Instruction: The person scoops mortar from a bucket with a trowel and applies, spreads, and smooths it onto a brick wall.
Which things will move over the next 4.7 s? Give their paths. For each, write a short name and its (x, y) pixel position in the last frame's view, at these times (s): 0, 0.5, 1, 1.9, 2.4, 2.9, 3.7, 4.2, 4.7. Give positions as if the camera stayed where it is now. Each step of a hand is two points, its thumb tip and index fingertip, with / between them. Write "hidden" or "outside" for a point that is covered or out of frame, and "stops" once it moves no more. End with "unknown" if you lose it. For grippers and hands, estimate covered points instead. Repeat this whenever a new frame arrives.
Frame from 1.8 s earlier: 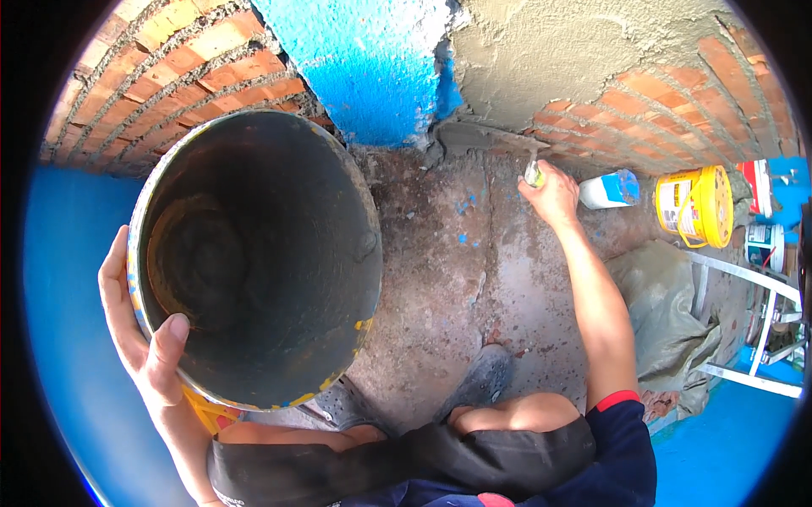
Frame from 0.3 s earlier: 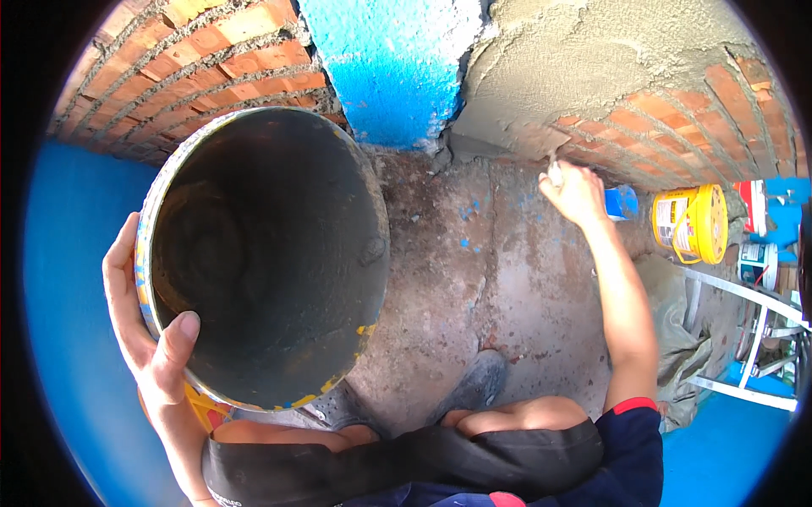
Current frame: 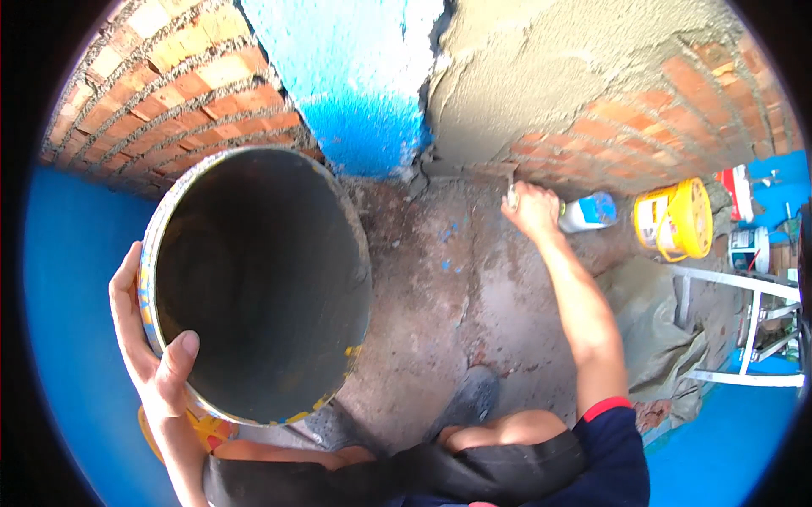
open yellow mortar bucket: (255, 285) (240, 288) (232, 295) (237, 270) (203, 259) (199, 298) (629, 308) (651, 298) (638, 327)
green-handled trowel: (482, 172) (559, 99) (701, 61) (652, 65) (734, 109) (678, 202) (593, 291) (659, 317) (601, 309)
left hand: (190, 339)/(143, 245) (175, 344)/(138, 246) (174, 352)/(134, 250) (158, 320)/(122, 247) (166, 309)/(129, 235) (144, 362)/(97, 286) (578, 307)/(609, 186) (647, 284)/(651, 200) (608, 322)/(651, 263)
right hand: (505, 203)/(518, 196) (572, 158)/(595, 163) (699, 120)/(700, 126) (670, 130)/(681, 133) (706, 152)/(701, 168) (482, 297)/(483, 291) (567, 308)/(554, 304) (645, 376)/(659, 361) (583, 301)/(587, 296)

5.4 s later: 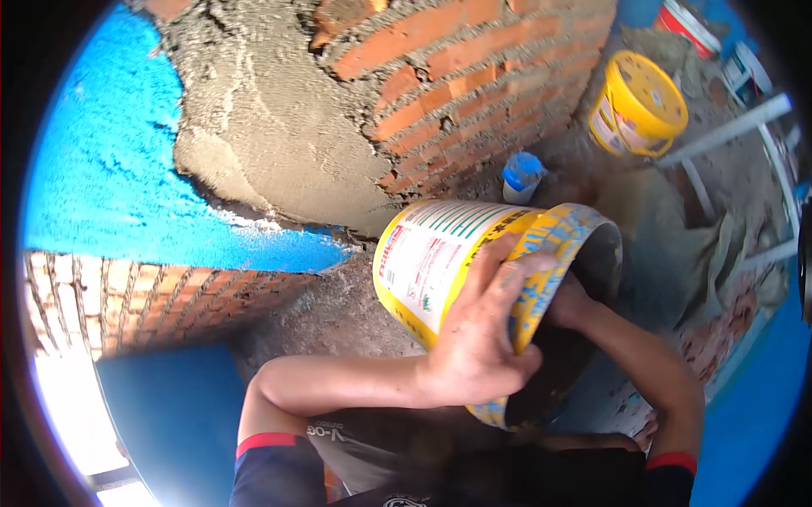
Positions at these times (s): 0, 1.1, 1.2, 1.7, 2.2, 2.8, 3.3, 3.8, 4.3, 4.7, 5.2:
open yellow mortar bucket: (497, 298) (329, 320) (333, 314) (329, 304) (333, 314) (336, 313) (339, 317) stops
left hand: (515, 341)/(547, 260) (272, 352)/(266, 340) (273, 347)/(268, 335) (279, 348)/(268, 331) (279, 358)/(266, 341) (283, 352)/(263, 343) (285, 356)/(262, 347) stops
right hand: (522, 297)/(515, 280) (738, 156)/(711, 90) unknown

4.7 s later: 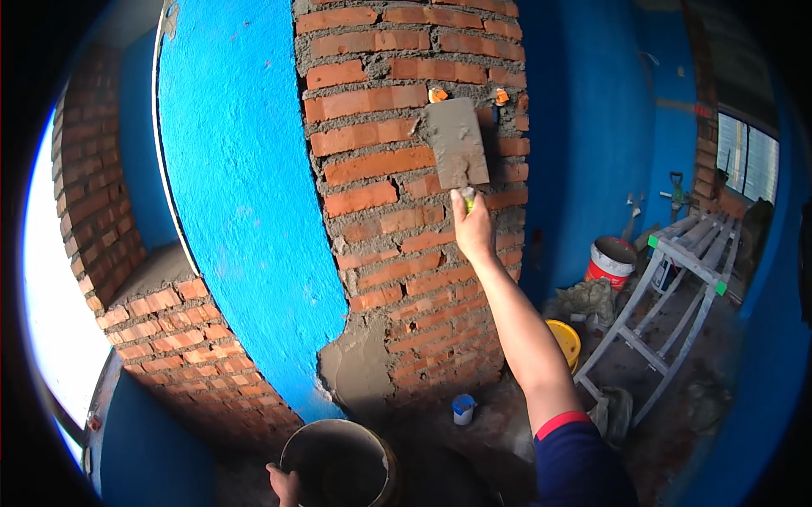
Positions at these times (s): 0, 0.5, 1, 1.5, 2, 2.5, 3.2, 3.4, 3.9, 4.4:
open yellow mortar bucket: (337, 465) (340, 468) (341, 468) (341, 470) (346, 472) (344, 483) (348, 484) (350, 482) (327, 478) (331, 476)
green-handled trowel: (458, 152) (483, 168) (472, 157) (434, 168) (434, 324) (376, 479) (396, 505) (388, 506) (332, 472) (438, 385)
left hand: (290, 473)/(272, 464) (290, 473)/(274, 464) (291, 472)/(275, 464) (292, 472)/(277, 464) (287, 478)/(288, 479) (300, 486)/(290, 470) (326, 501)/(303, 484) (332, 498)/(307, 483) (260, 465)/(269, 470) (271, 463)/(274, 470)
right hand: (457, 193)/(469, 201) (484, 197)/(482, 215) (475, 187)/(476, 202) (448, 195)/(447, 225) (448, 378)/(448, 373) (414, 476)/(412, 467) outside/(373, 506) outside (377, 482)/(366, 467) (461, 420)/(474, 404)

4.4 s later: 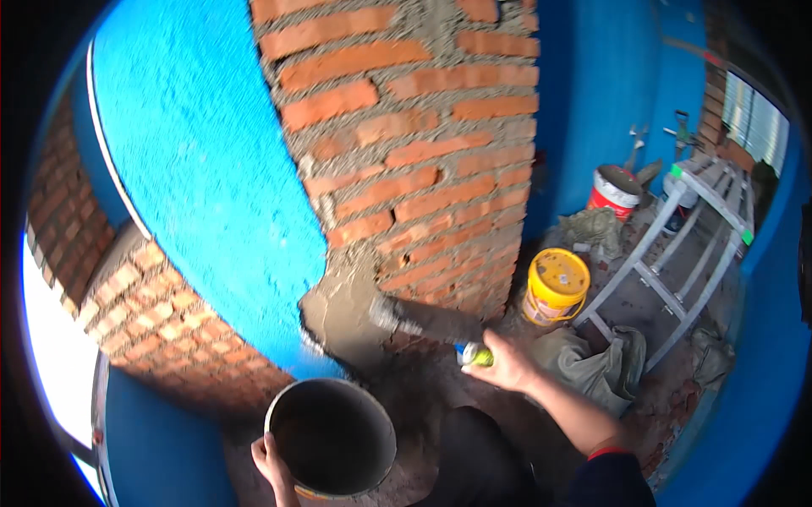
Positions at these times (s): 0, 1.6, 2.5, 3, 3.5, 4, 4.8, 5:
open yellow mortar bucket: (330, 439) (340, 416) (343, 444) (348, 444) (353, 442) (343, 440) stops
green-handled trowel: (438, 327) (412, 321) (387, 432) hidden hidden hidden (356, 466) (362, 449)
left hand: (265, 435)/(270, 441) (275, 412)/(272, 407) (307, 434)/(289, 429) (318, 434)/(298, 428) (314, 435)/(296, 428) (292, 427)/(282, 422) (302, 416)/(291, 409) (293, 421)/(285, 413)
right hand: (467, 368)/(481, 349) (454, 360)/(456, 373) (372, 456)/(372, 453) (362, 441)/(363, 441) (377, 468)/(377, 468) (351, 423)/(353, 423) (355, 474)/(352, 468) (373, 458)/(371, 455)

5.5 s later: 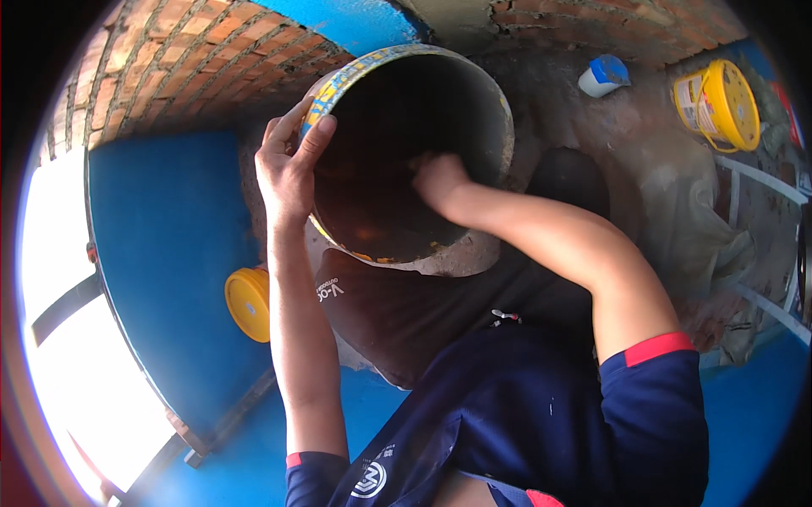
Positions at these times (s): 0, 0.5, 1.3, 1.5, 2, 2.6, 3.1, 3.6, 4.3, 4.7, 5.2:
open yellow mortar bucket: (406, 155) (394, 156) (408, 150) (418, 147) (367, 141) (373, 128) (389, 92) (382, 90) (378, 120) (393, 125) (392, 113)
green-handled trowel: (421, 144) (438, 124) (424, 157) (416, 156) (399, 144) hidden hidden hidden (599, 96) (541, 115) hidden
left hand: (323, 125)/(307, 107) (353, 120)/(321, 106) (392, 110)/(351, 92) (395, 112)/(353, 96) (276, 113)/(272, 106) (279, 112)/(283, 116) (283, 105)/(286, 98) (274, 111)/(279, 105) (290, 107)/(291, 111) (312, 104)/(305, 102) (297, 98)/(298, 97)
right hand: (424, 183)/(424, 179) (455, 136)/(457, 124) (439, 159)/(440, 159) (431, 162)/(429, 159) (479, 168)/(476, 146) (751, 145)/(759, 116) unknown

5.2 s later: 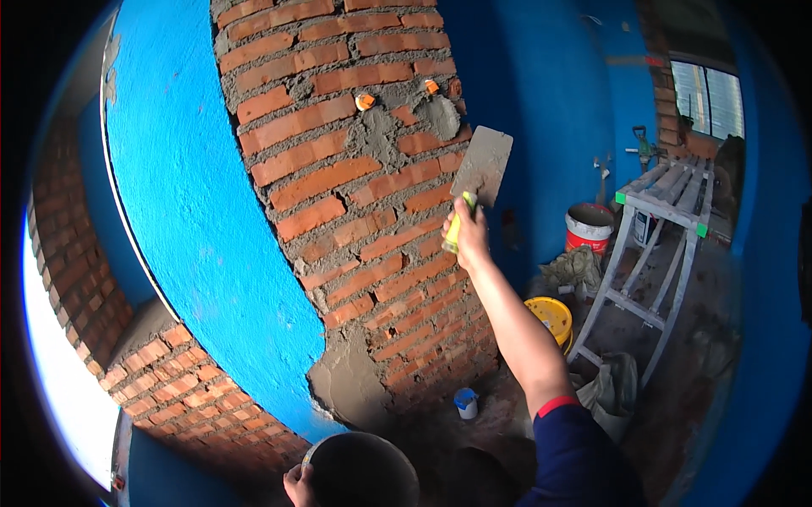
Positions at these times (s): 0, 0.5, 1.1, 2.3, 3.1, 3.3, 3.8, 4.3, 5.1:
open yellow mortar bucket: (360, 473) (356, 474) (354, 476) (355, 477) (354, 478) (354, 478) (352, 481) (355, 486) (367, 491)
green-handled trowel: (478, 175) (456, 151) (428, 143) (464, 176) (457, 143) (473, 144) (453, 155) (413, 254) (579, 502)
left hand: (309, 466)/(308, 466) (303, 468)/(303, 468) (301, 468)/(303, 474) (299, 469)/(302, 475) (299, 469)/(302, 478) (300, 469)/(300, 479) (299, 470)/(298, 480) (303, 471)/(304, 477) (315, 493)/(313, 476)
right hand: (459, 199)/(455, 208) (435, 165)/(430, 176) (396, 160)/(394, 169) (466, 210)/(467, 226) (468, 166)/(474, 186) (479, 165)/(481, 185) (463, 176)/(460, 198) (433, 287)/(441, 301) outside

